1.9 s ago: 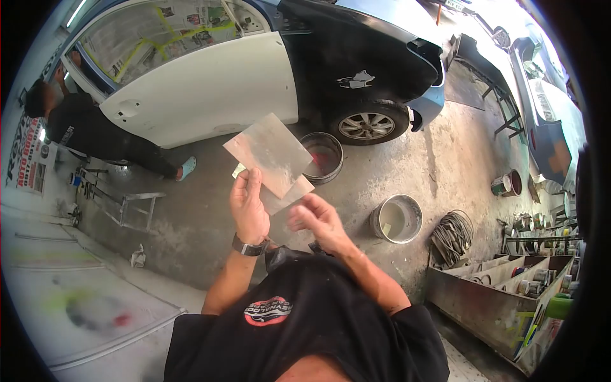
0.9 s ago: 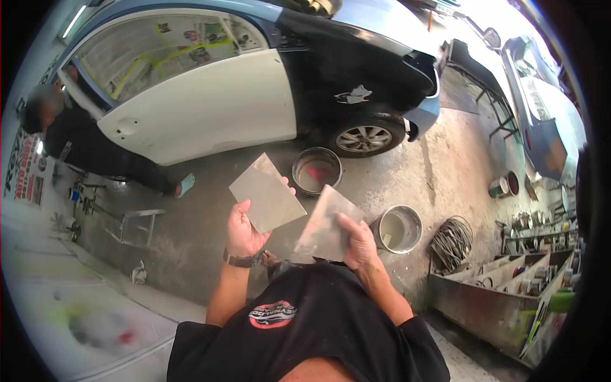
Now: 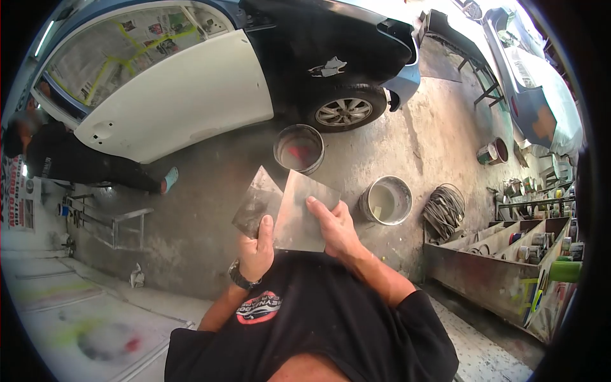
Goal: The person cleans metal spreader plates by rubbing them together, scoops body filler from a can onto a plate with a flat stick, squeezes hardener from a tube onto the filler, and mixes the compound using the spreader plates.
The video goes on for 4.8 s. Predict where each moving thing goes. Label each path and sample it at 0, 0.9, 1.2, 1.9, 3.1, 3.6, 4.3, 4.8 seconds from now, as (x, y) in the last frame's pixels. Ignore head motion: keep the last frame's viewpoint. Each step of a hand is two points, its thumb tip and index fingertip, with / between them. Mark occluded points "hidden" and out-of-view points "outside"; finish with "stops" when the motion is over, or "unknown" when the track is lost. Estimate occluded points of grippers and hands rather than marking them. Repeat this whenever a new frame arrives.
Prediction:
square metal spreader plate: (305, 212) (284, 200) (309, 174) (307, 220) (229, 224) (155, 233) (118, 242) (102, 239)
square metal spreader plate: (258, 202) (221, 196) (224, 206) (218, 195) (191, 200) (113, 225) (108, 263) (92, 258)
left hand: (268, 218)/(273, 212) (221, 211)/(213, 195) (216, 215)/(222, 205) (225, 217)/(228, 209) (184, 224)/(187, 211) (116, 233)/(118, 226) (112, 270)/(107, 259) (89, 262)/(91, 254)
right hand: (312, 198)/(308, 212) (307, 223)/(295, 205) (318, 201)/(313, 182) (312, 203)/(302, 196) (222, 193)/(222, 197) (143, 210)/(148, 217) (107, 228)/(115, 235) (94, 231)/(100, 233)

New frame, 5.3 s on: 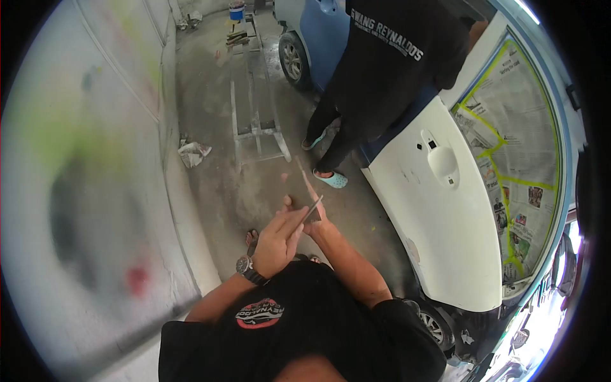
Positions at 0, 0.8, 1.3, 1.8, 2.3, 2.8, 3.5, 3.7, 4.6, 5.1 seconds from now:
square metal spreader plate: (309, 189) (268, 163) (264, 150) (259, 170) (237, 157) (198, 146) (147, 131) (165, 149) (172, 65) (158, 53)
square metal spreader plate: (307, 213) (244, 130) (232, 125) (222, 120) (204, 119) (202, 146) (169, 138) (164, 138) (153, 81) (160, 56)
left hand: (299, 224)/(302, 209) (236, 143)/(240, 134) (232, 150)/(238, 139) (214, 142)/(219, 123) (201, 124)/(206, 122) (197, 136)/(201, 136) (171, 141)/(184, 137) (168, 138)/(182, 136) (151, 72)/(150, 74) (154, 53)/(158, 58)
right hand: (304, 178)/(286, 182) (263, 137)/(244, 146) (268, 137)/(271, 139) (271, 144)/(279, 135) (251, 141)/(249, 144) (234, 141)/(233, 134) (162, 149)/(148, 135) (174, 132)/(164, 118) (179, 70)/(173, 66) (161, 57)/(158, 50)

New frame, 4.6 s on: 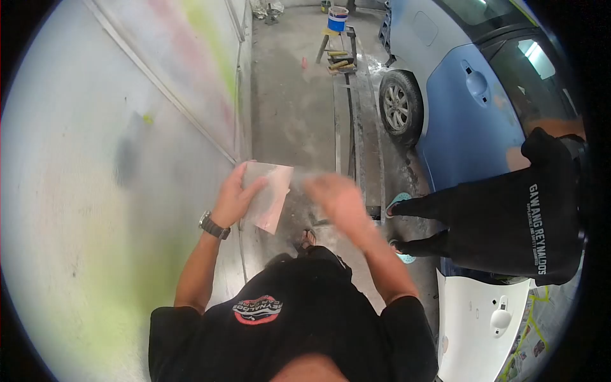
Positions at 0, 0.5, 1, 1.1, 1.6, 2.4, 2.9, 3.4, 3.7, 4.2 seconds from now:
square metal spreader plate: (307, 183) (273, 132) (328, 70) (332, 60) (341, 30) outside (306, 18) (303, 8) outside outside
square metal spreader plate: (266, 196) (260, 104) (280, 57) (287, 52) (295, 23) (290, 10) (273, 38) (263, 6) (272, 2) outside
left hand: (263, 180)/(257, 170) (251, 97)/(256, 104) (269, 51)/(272, 51) (275, 45)/(280, 46) (291, 19)/(293, 22) (287, 7)/(292, 10) (266, 36)/(269, 44) (263, 4)/(264, 6) outside outside
right hand: (322, 203)/(312, 190) (281, 145)/(274, 126) (335, 63)/(335, 65) (336, 53)/(337, 56) (349, 25)/(345, 28) (308, 1)/(309, 1) (307, 17)/(310, 18) (304, 7)/(306, 9) outside outside

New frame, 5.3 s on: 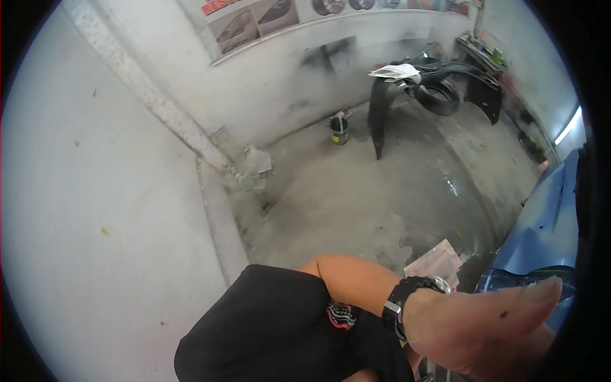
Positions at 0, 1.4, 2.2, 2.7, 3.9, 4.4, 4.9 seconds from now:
square metal spreader plate: (434, 267) (404, 322) (445, 262) (439, 263) (463, 208) (473, 267) (490, 276)
square metal spreader plate: hidden (423, 305) (447, 246) (436, 208) (437, 205) (462, 263) (480, 271)
right hand: (444, 278)/(439, 270) (404, 332)/(408, 331) (445, 267)/(436, 264) (438, 276)/(438, 270) (417, 254)/(439, 258) (480, 283)/(486, 288) (433, 332)/(425, 333)

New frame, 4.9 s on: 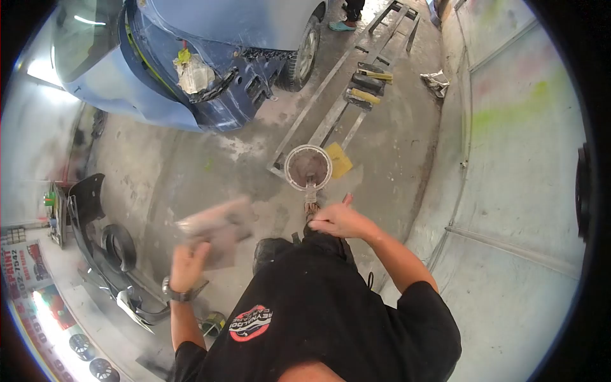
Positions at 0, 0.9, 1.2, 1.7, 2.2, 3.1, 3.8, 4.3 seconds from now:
square metal spreader plate: (212, 218) hidden hidden hidden hidden hidden (242, 162) (269, 137)
square metal spreader plate: (220, 244) (269, 192) (274, 185) (273, 179) (274, 178) (273, 178) (250, 180) (278, 160)
long flat mixing stick: (311, 194) (298, 159) (303, 166) (302, 170) (304, 165) (312, 170) (344, 177) (377, 181)
left hand: (207, 246)/(210, 243) (255, 191)/(266, 183) (261, 185)/(272, 177) (261, 180)/(273, 173) (260, 179)/(273, 172) (260, 175)/(272, 170) (235, 175)/(246, 172) (263, 148)/(271, 151)
right hand: (315, 224)/(322, 224) (309, 165)/(309, 160) (309, 173)/(310, 167) (310, 172)/(313, 171) (308, 171)/(308, 167) (316, 165)/(318, 170) (381, 182)/(374, 181) (446, 205)/(433, 197)

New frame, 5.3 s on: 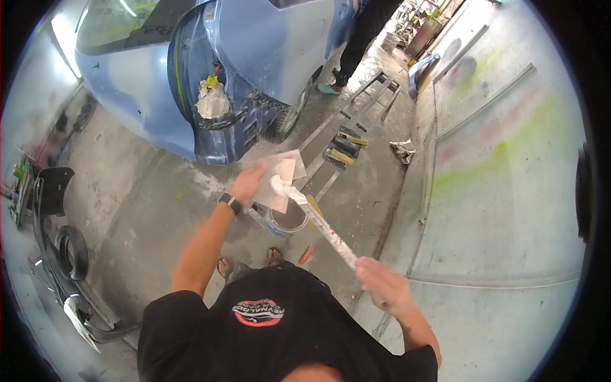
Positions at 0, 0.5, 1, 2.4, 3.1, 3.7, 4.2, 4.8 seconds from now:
square metal spreader plate: (292, 164) (265, 161) (231, 188) (252, 169) (299, 177) (285, 169) (259, 184) hidden
square metal spreader plate: (274, 185) (255, 187) (222, 209) (244, 192) (277, 199) (267, 192) (256, 205) (212, 284)
long flat mixing stick: (325, 229) (350, 219) (296, 204) (342, 232) (345, 235) (332, 254) (325, 235) (276, 215)
left hand: (263, 164)/(270, 171) (241, 173)/(252, 174) (208, 196)/(219, 198) (232, 182)/(240, 183) (273, 180)/(280, 185) (260, 176)/(269, 180) (243, 192)/(253, 195) (206, 275)/(212, 275)
right hand: (364, 284)/(360, 268) (406, 264)/(397, 253) (286, 204)/(293, 207) (384, 246)/(375, 245) (397, 262)/(387, 253) (354, 301)/(355, 285) (348, 258)/(344, 252) (335, 269)/(331, 271)

